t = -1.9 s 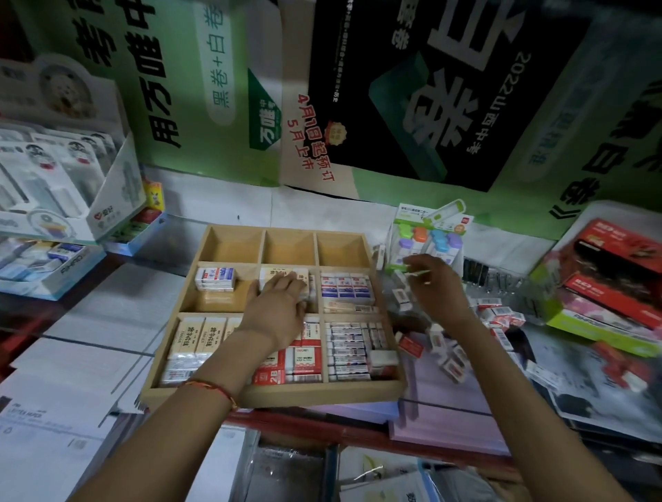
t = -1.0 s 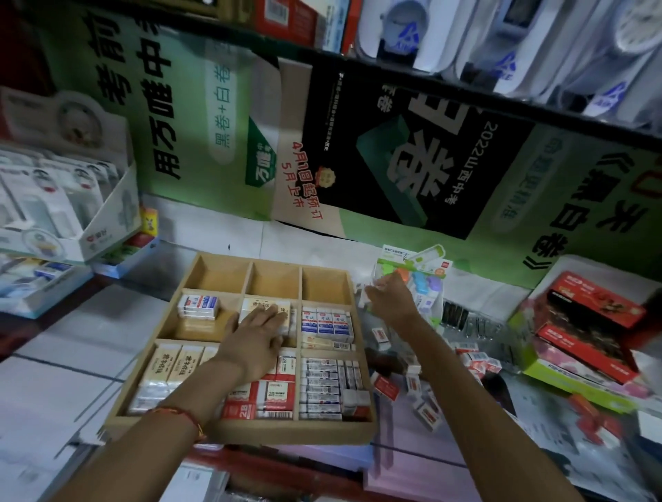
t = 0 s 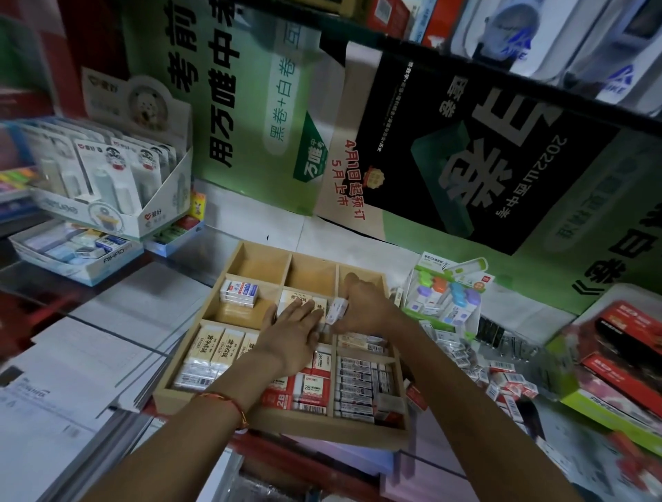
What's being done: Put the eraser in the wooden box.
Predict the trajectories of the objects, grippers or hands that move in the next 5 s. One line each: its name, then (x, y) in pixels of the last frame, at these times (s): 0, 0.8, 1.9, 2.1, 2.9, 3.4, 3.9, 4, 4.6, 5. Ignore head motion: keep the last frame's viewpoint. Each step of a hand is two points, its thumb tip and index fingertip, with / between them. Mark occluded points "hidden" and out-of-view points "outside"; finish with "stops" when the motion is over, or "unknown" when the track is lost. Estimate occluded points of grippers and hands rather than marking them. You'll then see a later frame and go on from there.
white eraser with blue print: hidden hidden hidden hidden hidden (442, 331) (400, 324) (367, 335) (265, 310) (239, 306)
left hand: (319, 326)/(323, 301) (318, 325)/(322, 299) (296, 318)/(309, 268) (275, 306)/(294, 294) (367, 388)/(368, 367) (364, 386)/(362, 368) (366, 361)/(366, 334) (370, 355)/(370, 325) (253, 309)/(263, 309) (216, 321)/(216, 299)
right hand: (333, 327)/(342, 293) (329, 300)/(337, 293) (337, 303)/(350, 274) (412, 321)/(408, 306) (493, 392)/(494, 379) (448, 339)/(443, 320) (404, 317)/(405, 309) (373, 320)/(375, 318) (267, 319)/(265, 296) (243, 305)/(251, 294)

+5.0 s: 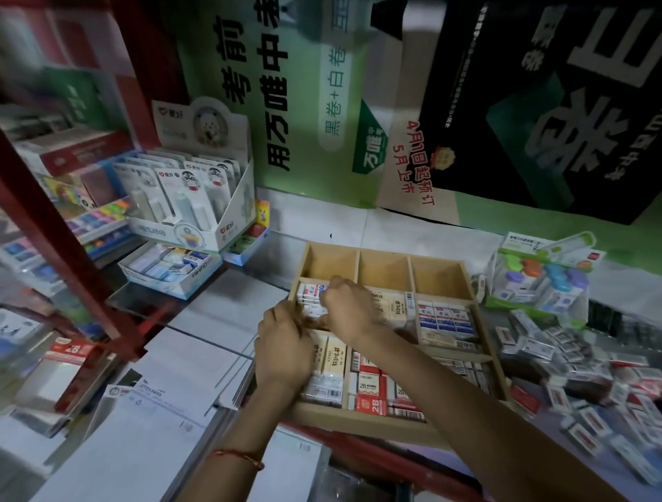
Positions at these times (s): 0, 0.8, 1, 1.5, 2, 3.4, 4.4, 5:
white eraser with red label: hidden hidden hidden hidden hidden (385, 340) (374, 327) (367, 331)
white eraser with red label: hidden hidden hidden hidden hidden hidden (330, 330) (333, 343)
white eraser with red label: hidden hidden hidden hidden hidden (356, 339) (309, 330) (312, 342)
left hand: (298, 328)/(295, 306) (300, 324)/(295, 306) (295, 313)/(279, 291) (413, 362)/(419, 343) (421, 365)/(426, 350) (373, 332)/(391, 325) (333, 319)/(341, 314) (339, 333)/(344, 324)
right hand: (320, 309)/(326, 297) (320, 302)/(325, 299) (447, 317)/(447, 319) (564, 354)/(557, 335) (565, 383)/(557, 338) (375, 346)/(360, 347) (382, 322)/(376, 317) (383, 323)/(374, 326)

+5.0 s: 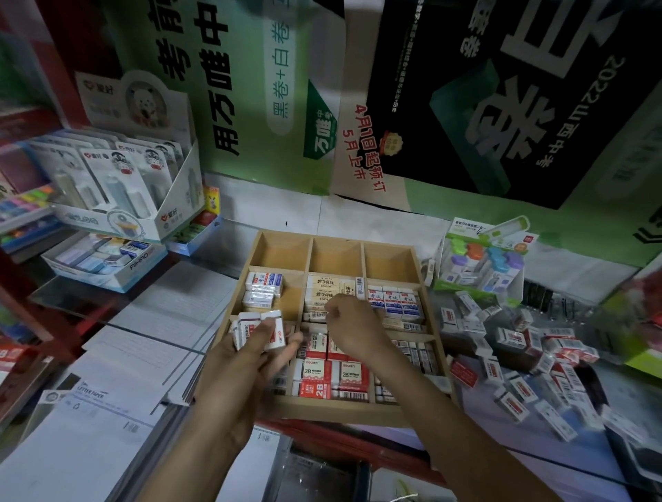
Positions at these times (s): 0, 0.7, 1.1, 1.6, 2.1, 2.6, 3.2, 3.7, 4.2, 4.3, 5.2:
white eraser with red label: (273, 329) (274, 345) (279, 346) (295, 331) (305, 340) (318, 318) (317, 318) (314, 319) (314, 316) (314, 316) (319, 314)
white eraser with red label: (250, 329) (251, 348) (254, 349) (270, 337) (282, 351) (262, 354) (273, 355) (284, 349) (286, 353) (289, 353) (332, 343)
white eraser with red label: hidden hidden hidden hidden hidden hidden (263, 367) (268, 364) (270, 365) (274, 367) (299, 359)
left hand: (279, 318)/(285, 309) (278, 332)/(283, 320) (283, 332)/(286, 325) (298, 325)/(307, 323) (305, 322)/(311, 332) (273, 319)/(278, 334) (274, 335)/(290, 338) (289, 334)/(299, 336) (291, 339)/(303, 337) (296, 340)/(306, 339) (312, 343)/(327, 342)
right hand: (332, 308)/(325, 311) (313, 316)/(328, 314) (312, 322)/(325, 338) (290, 351)/(286, 320) (294, 354)/(277, 322) (331, 311)/(328, 312) (325, 300)/(339, 321) (318, 323)/(314, 322) (319, 316)/(313, 308) (320, 314)/(313, 307) (336, 356)/(326, 333)

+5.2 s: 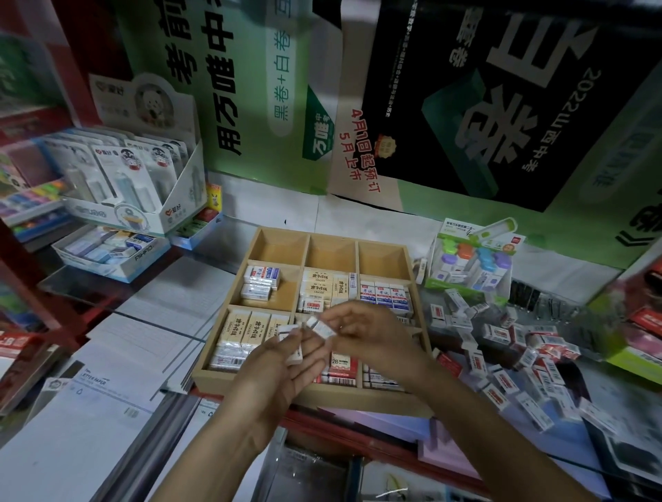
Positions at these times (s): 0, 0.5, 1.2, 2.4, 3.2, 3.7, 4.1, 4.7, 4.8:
white eraser with red label: (322, 329) (331, 307) (338, 309) stops
white eraser with red label: (291, 344) (278, 350) (319, 340) hidden hidden hidden hidden hidden hidden
white eraser with red label: hidden hidden hidden (493, 395) (505, 371) (299, 356) (246, 325) (264, 296) (260, 296)
white eraser with red label: hidden hidden hidden (507, 382) (509, 361) (296, 337) (232, 308) (197, 324) (209, 324)
left hand: (303, 329)/(318, 330) (291, 334)/(312, 334) (309, 332)/(337, 332) (392, 362)/(407, 359) (412, 371)/(430, 375) (285, 332)/(303, 333) (225, 307)/(246, 305) (196, 325)/(212, 319) (207, 326)/(221, 321)
right hand: (326, 342)/(317, 321) (344, 297)/(336, 298) (310, 353)/(299, 331) (564, 349)/(564, 363) (485, 383)/(504, 346) (282, 375)/(288, 334) (242, 335)/(240, 309) (265, 297)/(270, 294) (253, 299)/(262, 301)

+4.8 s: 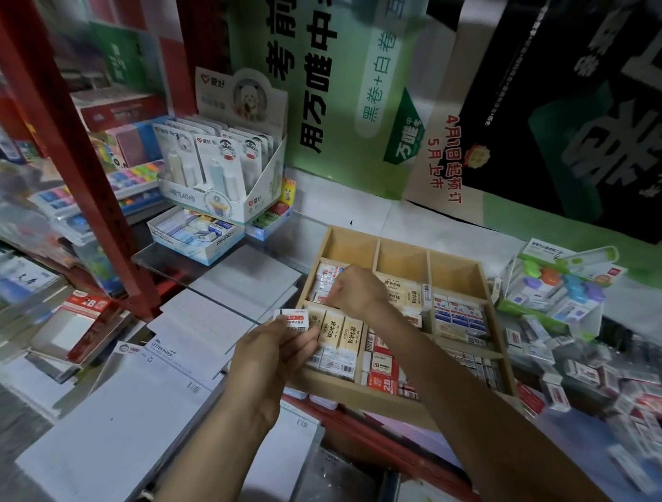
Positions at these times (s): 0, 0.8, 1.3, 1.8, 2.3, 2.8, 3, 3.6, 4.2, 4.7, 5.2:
white eraser with red label: (295, 319) (336, 300) (327, 298) hidden hidden hidden hidden hidden hidden hidden hidden
white and red sleeved erasers: hidden hidden hidden hidden (641, 435) (632, 420) (617, 402) (548, 398) hidden hidden hidden
white eraser with red label: hidden hidden hidden hidden hidden hidden hidden (615, 409) (604, 386) (597, 369) (524, 351)
left hand: (293, 321)/(305, 317) (308, 321)/(316, 322) (304, 330)/(315, 327) (380, 343)/(399, 340) (551, 437)/(590, 451) (524, 426)/(556, 433) (562, 413)/(560, 401) (539, 395)/(556, 405) (538, 418)/(555, 419) (536, 391)/(547, 397) (537, 364)/(516, 355)
right hand: (324, 297)/(333, 301) (332, 304)/(329, 300) (318, 300)/(330, 293) (504, 321)/(492, 315) (630, 442)/(650, 437) (620, 429)/(624, 426) (609, 407)/(612, 394) (559, 402)/(536, 395) (546, 376)/(567, 364) (590, 372)/(581, 355) (508, 352)/(491, 328)

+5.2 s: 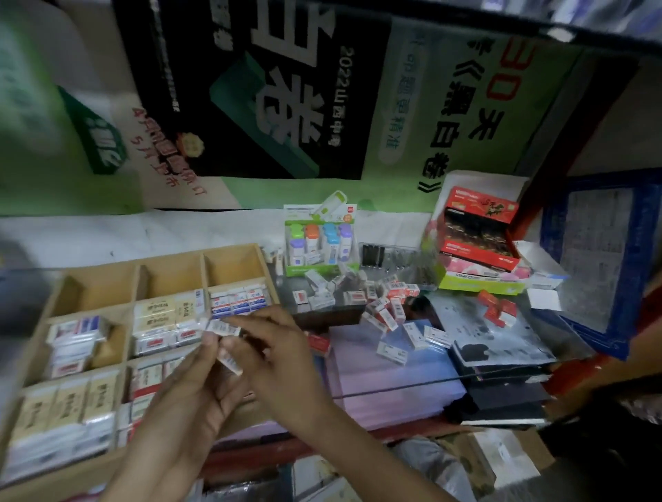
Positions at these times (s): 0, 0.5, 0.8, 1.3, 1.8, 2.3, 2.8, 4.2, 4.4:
white eraser with red label: (223, 329) (59, 343) (56, 362) stops
white eraser with red label: (230, 361) outside outside outside outside (79, 343) (99, 356) stops
left hand: (233, 337)/(247, 327) outside outside outside/(1, 433) outside/(16, 409) outside/(1, 376) (47, 374)/(50, 348) (275, 373)/(259, 349) (275, 373)/(260, 351)
right hand: (222, 334)/(217, 315) (59, 324)/(71, 322) (60, 336)/(76, 332) (60, 363)/(67, 350) outside (71, 348)/(65, 332) (104, 353)/(86, 355) (368, 329)/(371, 321) (337, 320)/(332, 310)

